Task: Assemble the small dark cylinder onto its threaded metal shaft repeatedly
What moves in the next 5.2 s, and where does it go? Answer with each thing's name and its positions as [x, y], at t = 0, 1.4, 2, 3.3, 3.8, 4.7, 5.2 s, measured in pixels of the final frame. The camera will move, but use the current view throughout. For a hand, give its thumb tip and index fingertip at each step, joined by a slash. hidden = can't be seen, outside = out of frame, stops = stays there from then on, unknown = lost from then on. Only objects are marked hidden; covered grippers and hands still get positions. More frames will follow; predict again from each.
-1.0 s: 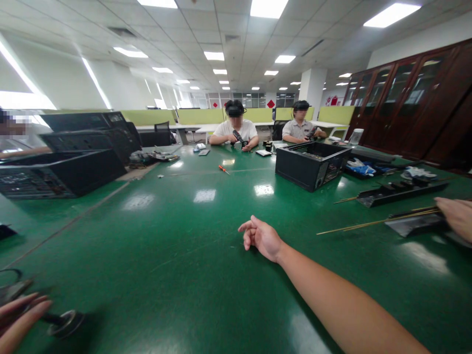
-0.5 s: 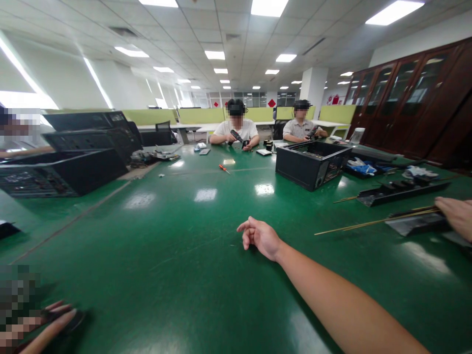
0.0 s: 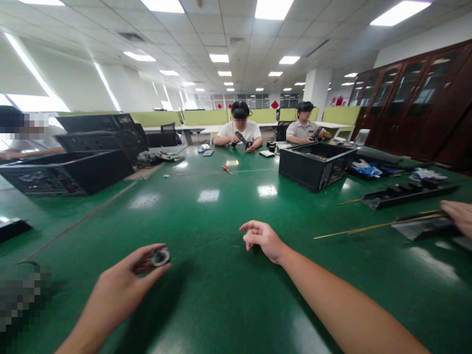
dark metal cylinder with shaft: [157, 258] [228, 249] [230, 251] [226, 248] [224, 247] stops
left hand: [170, 259]/[165, 248] [232, 253]/[235, 245] [233, 253]/[236, 244] [230, 251]/[233, 242] [226, 251]/[230, 242] [225, 249]/[228, 241] [224, 248]/[227, 239]
right hand: [243, 239]/[240, 232] [242, 252]/[236, 247] [238, 253]/[238, 255] [240, 251]/[240, 251] [239, 251]/[240, 252] [242, 248]/[242, 249] [242, 247]/[243, 248]

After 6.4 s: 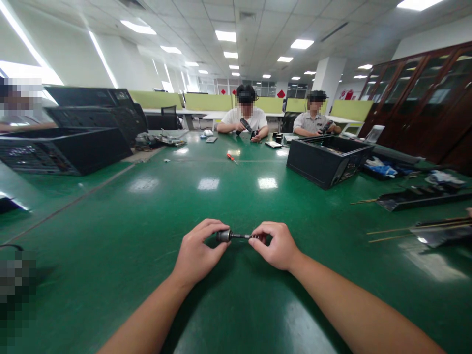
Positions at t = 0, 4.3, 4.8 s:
right hand: [251, 241]/[252, 242] [239, 255]/[233, 254] [239, 256]/[233, 254]

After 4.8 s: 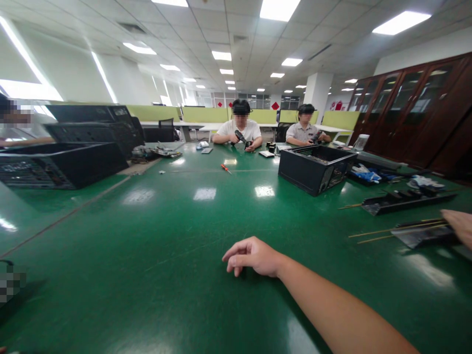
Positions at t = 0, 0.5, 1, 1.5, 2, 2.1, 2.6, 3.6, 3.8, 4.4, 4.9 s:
right hand: [227, 264]/[223, 263] [232, 257]/[229, 246] [246, 255]/[240, 239] [240, 256]/[239, 247] [237, 251]/[236, 251] [237, 251]/[236, 251] [237, 252]/[236, 252] [238, 250]/[238, 251] [239, 249]/[238, 251] [240, 247]/[240, 249] [241, 245]/[241, 247]

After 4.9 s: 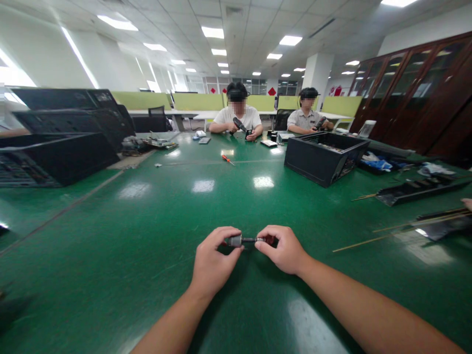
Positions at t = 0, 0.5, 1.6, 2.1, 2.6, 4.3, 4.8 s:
dark metal cylinder with shaft: [235, 241] [233, 239] hidden outside outside hidden hidden
small dark coil spring: [263, 240] [265, 237] [264, 231] [264, 233] [251, 270] hidden hidden
right hand: [256, 244]/[257, 245] [259, 242]/[258, 243] [259, 234]/[259, 236] [257, 235]/[257, 238] [257, 274]/[242, 279] [253, 264]/[238, 263] [254, 264]/[239, 264]

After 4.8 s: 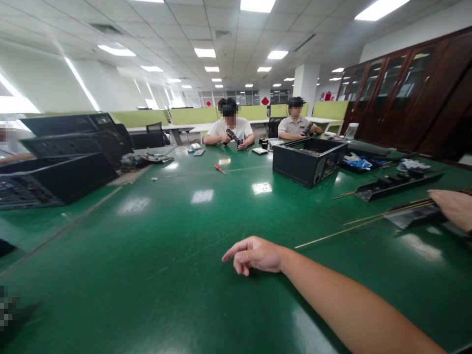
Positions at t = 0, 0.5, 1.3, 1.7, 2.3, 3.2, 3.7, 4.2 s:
right hand: [233, 261]/[223, 263] [232, 258]/[228, 248] [240, 249]/[236, 237] [238, 246]/[236, 242] stops

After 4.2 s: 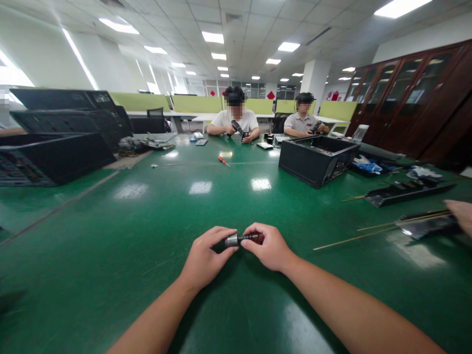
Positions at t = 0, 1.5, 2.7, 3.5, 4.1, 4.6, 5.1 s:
small dark coil spring: [249, 236] [250, 233] [253, 228] [255, 228] stops
left hand: [235, 246]/[238, 233] [235, 244]/[236, 229] [233, 239]/[233, 227] stops
right hand: [243, 243]/[243, 240] [244, 238]/[244, 235] [248, 233]/[248, 232] [250, 234]/[250, 232] stops

